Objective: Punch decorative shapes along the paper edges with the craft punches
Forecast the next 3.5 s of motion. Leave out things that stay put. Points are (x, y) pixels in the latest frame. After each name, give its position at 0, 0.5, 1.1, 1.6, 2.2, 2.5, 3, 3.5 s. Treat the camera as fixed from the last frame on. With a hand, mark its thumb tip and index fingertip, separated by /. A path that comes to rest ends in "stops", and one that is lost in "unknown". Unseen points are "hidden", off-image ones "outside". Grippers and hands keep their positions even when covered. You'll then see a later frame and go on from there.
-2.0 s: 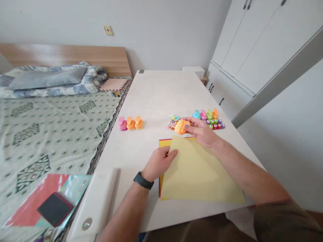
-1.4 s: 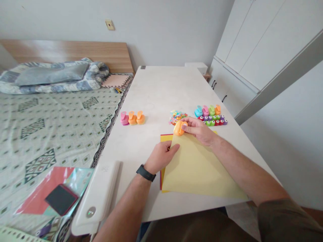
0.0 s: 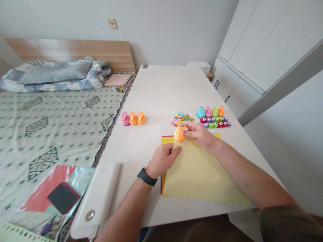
orange craft punch: (180, 134) (180, 134) (180, 135) (180, 135) (186, 124) (189, 121) (187, 123) (183, 125)
right hand: (182, 132)/(179, 129) (182, 132)/(179, 129) (182, 133)/(179, 129) (181, 132)/(180, 129) (188, 120)/(186, 120) (192, 117)/(189, 117) (189, 119)/(187, 118) (188, 121)/(185, 121)

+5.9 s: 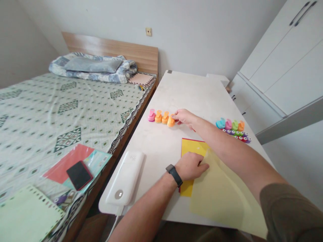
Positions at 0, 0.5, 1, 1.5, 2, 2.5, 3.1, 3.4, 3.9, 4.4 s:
blue craft punch: (221, 124) (221, 124) (221, 124) (221, 124) (221, 124) (222, 123) (225, 125) (222, 141) stops
pale yellow paper sheet: (227, 186) (227, 186) (229, 186) (233, 186) (235, 188) (234, 188) (234, 186) (234, 183) stops
left hand: (209, 165)/(200, 170) (209, 165)/(200, 170) (209, 164)/(199, 168) (210, 164)/(199, 168) (211, 163)/(201, 168) (211, 163)/(201, 168) (213, 162)/(204, 169) (214, 162)/(207, 168) stops
right hand: (168, 119)/(172, 117) (171, 117)/(175, 117) (191, 110)/(193, 111) (240, 113)/(243, 114) (238, 116)/(239, 117) (221, 119)/(224, 120) (228, 125)/(230, 124) (227, 139)/(220, 132) (230, 139)/(222, 134) (229, 141)/(221, 134)

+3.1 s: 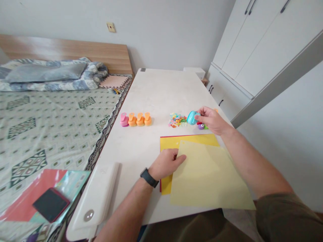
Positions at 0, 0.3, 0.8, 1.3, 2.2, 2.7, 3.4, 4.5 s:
blue craft punch: (192, 118) (191, 133) (193, 133) (192, 134) (188, 140) stops
right hand: (194, 117)/(198, 115) (194, 131)/(190, 125) (197, 130)/(192, 126) (196, 132)/(192, 127) (191, 139)/(187, 133) stops

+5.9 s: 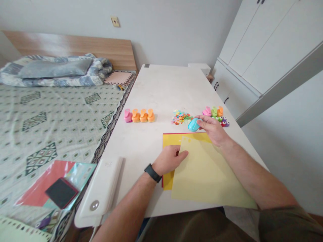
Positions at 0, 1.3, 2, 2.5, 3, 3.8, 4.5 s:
blue craft punch: (194, 125) (124, 128) stops
pink craft punch: (207, 112) (207, 112) (207, 112) (207, 112) (205, 108) (197, 134) (199, 133)
pale yellow paper sheet: (208, 169) (200, 177) (202, 172) (208, 173) (209, 172) (209, 170) (208, 169)
left hand: (188, 152)/(181, 160) (183, 151)/(190, 146) (185, 153)/(179, 161) (186, 152)/(178, 160) (187, 153)/(182, 160) (189, 152)/(187, 158) (188, 152)/(187, 159)
right hand: (197, 121)/(195, 118) (121, 123)/(124, 125) (143, 113)/(146, 114) (206, 103)/(208, 103) (205, 106)/(207, 107) (200, 130)/(196, 128) (202, 129)/(198, 128)

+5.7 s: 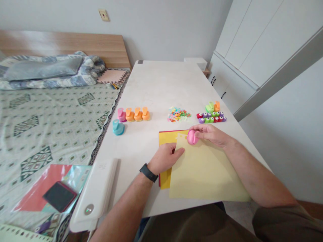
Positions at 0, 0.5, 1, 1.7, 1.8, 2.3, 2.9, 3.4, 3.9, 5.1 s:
pink craft punch: (192, 137) (192, 137) (192, 137) (192, 137) (192, 137) (197, 125) (196, 127) (189, 122) (179, 139) (182, 126)
pale yellow paper sheet: (204, 165) (204, 165) (203, 165) (203, 165) (203, 165) (203, 165) (207, 170) (209, 170) stops
left hand: (185, 149)/(183, 157) (185, 150)/(182, 157) (185, 149)/(182, 157) (185, 149)/(181, 157) (185, 149)/(180, 158) (185, 149)/(181, 158) (190, 162)/(183, 166) (189, 164)/(186, 166) stops
right hand: (195, 135)/(190, 131) (193, 134)/(190, 131) (193, 134)/(189, 131) (192, 133)/(190, 131) (192, 133)/(189, 131) (201, 120)/(197, 119) (201, 117)/(200, 128) (193, 114)/(194, 124) (176, 128)/(178, 139) (183, 117)/(185, 127)

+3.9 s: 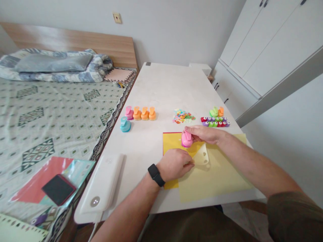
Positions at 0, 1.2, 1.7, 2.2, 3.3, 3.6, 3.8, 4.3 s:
pink craft punch: (187, 138) (190, 127) (192, 124) (192, 126) (177, 122) (157, 122) (143, 124) (131, 126)
pale yellow paper sheet: (215, 172) (214, 171) (214, 171) (215, 171) (214, 171) (212, 171) (210, 171) (206, 173)
right hand: (184, 128)/(185, 139) (191, 119)/(191, 128) (194, 120)/(193, 128) (194, 121)/(193, 129) (177, 114)/(179, 121) (151, 116)/(158, 118) (140, 120)/(146, 121) (128, 119)/(135, 124)

